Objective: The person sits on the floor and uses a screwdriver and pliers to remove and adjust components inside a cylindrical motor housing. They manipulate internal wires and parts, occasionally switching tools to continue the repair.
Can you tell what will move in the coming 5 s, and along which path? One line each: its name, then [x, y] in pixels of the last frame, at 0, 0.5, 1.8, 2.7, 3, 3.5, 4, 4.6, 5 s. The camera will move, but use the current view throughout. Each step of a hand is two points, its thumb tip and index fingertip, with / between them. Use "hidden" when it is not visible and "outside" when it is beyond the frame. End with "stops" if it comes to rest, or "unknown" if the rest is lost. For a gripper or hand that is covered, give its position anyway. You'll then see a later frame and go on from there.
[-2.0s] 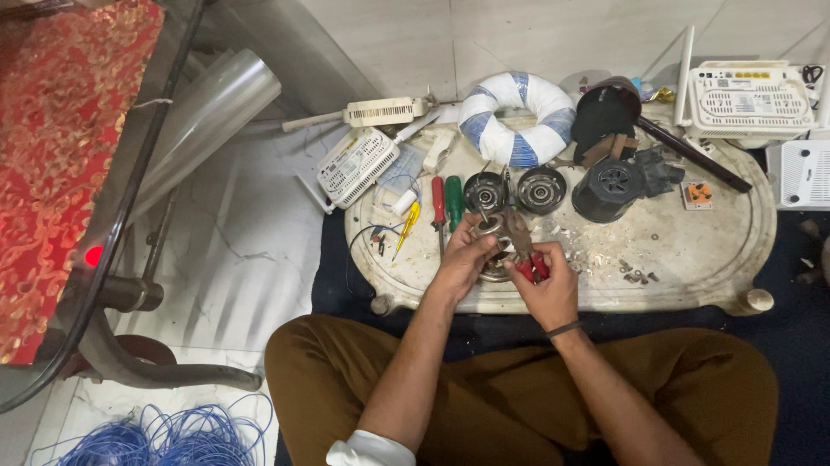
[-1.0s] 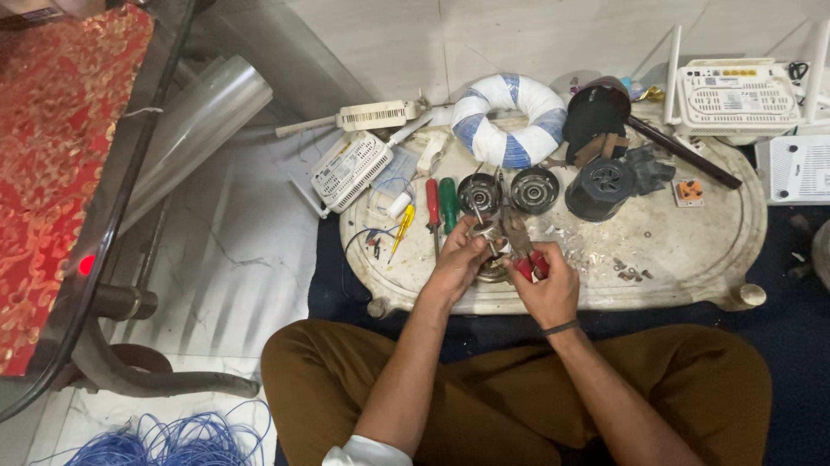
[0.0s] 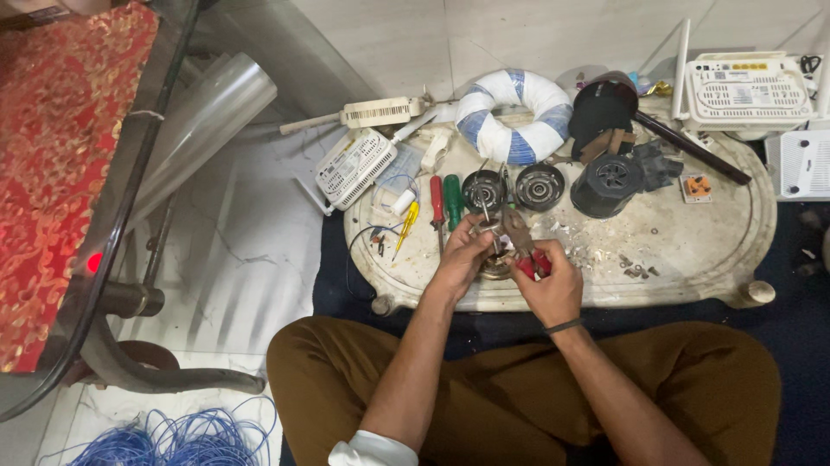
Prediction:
left hand: [490, 234]/[488, 217] [482, 223]/[502, 211] [475, 219]/[500, 212] [487, 228]/[492, 213] [494, 236]/[491, 220] [491, 238]/[506, 215] [493, 231]/[497, 212] stops

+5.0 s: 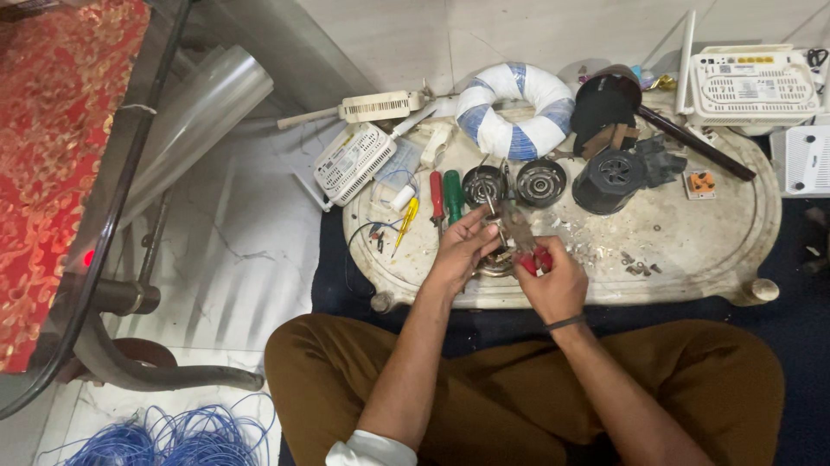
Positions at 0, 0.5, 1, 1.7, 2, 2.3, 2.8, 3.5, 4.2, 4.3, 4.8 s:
red-handled pliers: [528, 246] [523, 246] [523, 244] [525, 244] [526, 243] [521, 247] [531, 241] [550, 240] [566, 239] [567, 239] [574, 240]
small motor rotor with metal shaft: [497, 221] [498, 222] [497, 222] [496, 222] [496, 222] [495, 221] [496, 222] [514, 234] [528, 249] stops
left hand: [495, 228]/[499, 205] [495, 229]/[497, 207] [494, 228]/[497, 209] [493, 226]/[499, 208] [493, 225]/[499, 208] [491, 224]/[496, 208] [492, 226]/[498, 207] [511, 247]/[502, 207] [519, 261]/[525, 228] [521, 259]/[526, 229] [511, 251]/[523, 227]
right hand: [513, 256]/[536, 243] [512, 259]/[534, 245] [512, 259]/[533, 244] [513, 256]/[535, 243] [515, 257]/[535, 241] [512, 259]/[531, 243] [516, 252]/[539, 239] [529, 245]/[539, 228] [545, 238]/[555, 221] [545, 237]/[556, 222] [554, 236]/[565, 225]

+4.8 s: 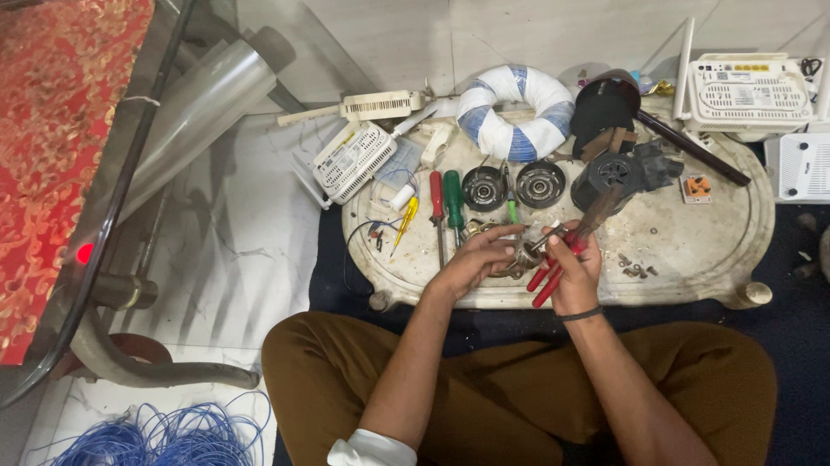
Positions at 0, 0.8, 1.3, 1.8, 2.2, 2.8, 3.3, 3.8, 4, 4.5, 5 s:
red-handled pliers: [573, 242] [574, 243] [571, 243] [568, 243] [572, 240] [520, 275] [513, 255] [520, 258] [520, 256] [519, 257] [525, 264]
small motor rotor with metal shaft: [532, 247] [529, 247] [521, 234] [492, 219] [480, 216] [475, 213] [479, 215] [479, 216] [480, 216] [472, 209] [481, 214]
left hand: [511, 252]/[523, 229] [524, 263]/[530, 237] [513, 253]/[516, 221] [479, 219]/[491, 212] [460, 209]/[485, 211] [455, 208]/[483, 212] [459, 209]/[483, 219] [459, 208]/[485, 213] [459, 211]/[488, 212] [455, 211]/[482, 211] [463, 209]/[490, 215]
right hand: [554, 238]/[565, 227] [555, 241]/[567, 227] [551, 242]/[563, 229] [550, 240]/[557, 226] [547, 245]/[567, 212] [503, 279]/[534, 255] [505, 271]/[533, 242] [506, 274]/[539, 247] [508, 273]/[541, 245] [506, 269]/[535, 246] [510, 273]/[533, 265]

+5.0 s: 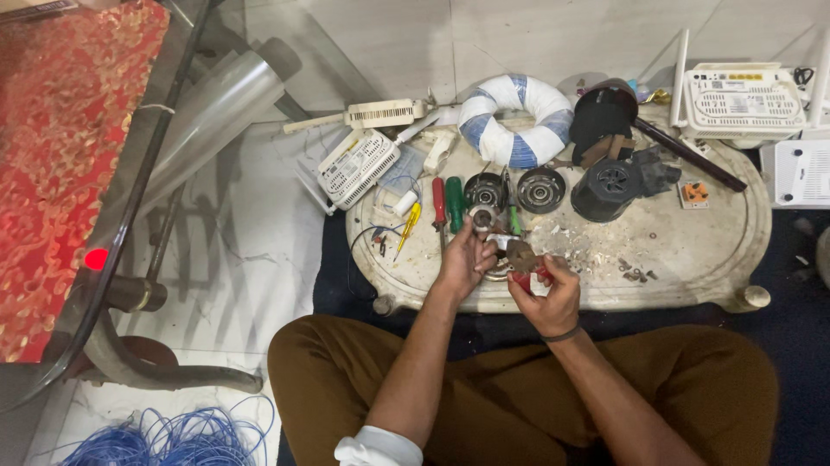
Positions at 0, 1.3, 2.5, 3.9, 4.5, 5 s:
red-handled pliers: [525, 267] [518, 269] [510, 281] [510, 255] stops
right hand: [510, 276]/[533, 267] [506, 277]/[526, 261] [501, 291]/[516, 277] [504, 274]/[532, 250] stops

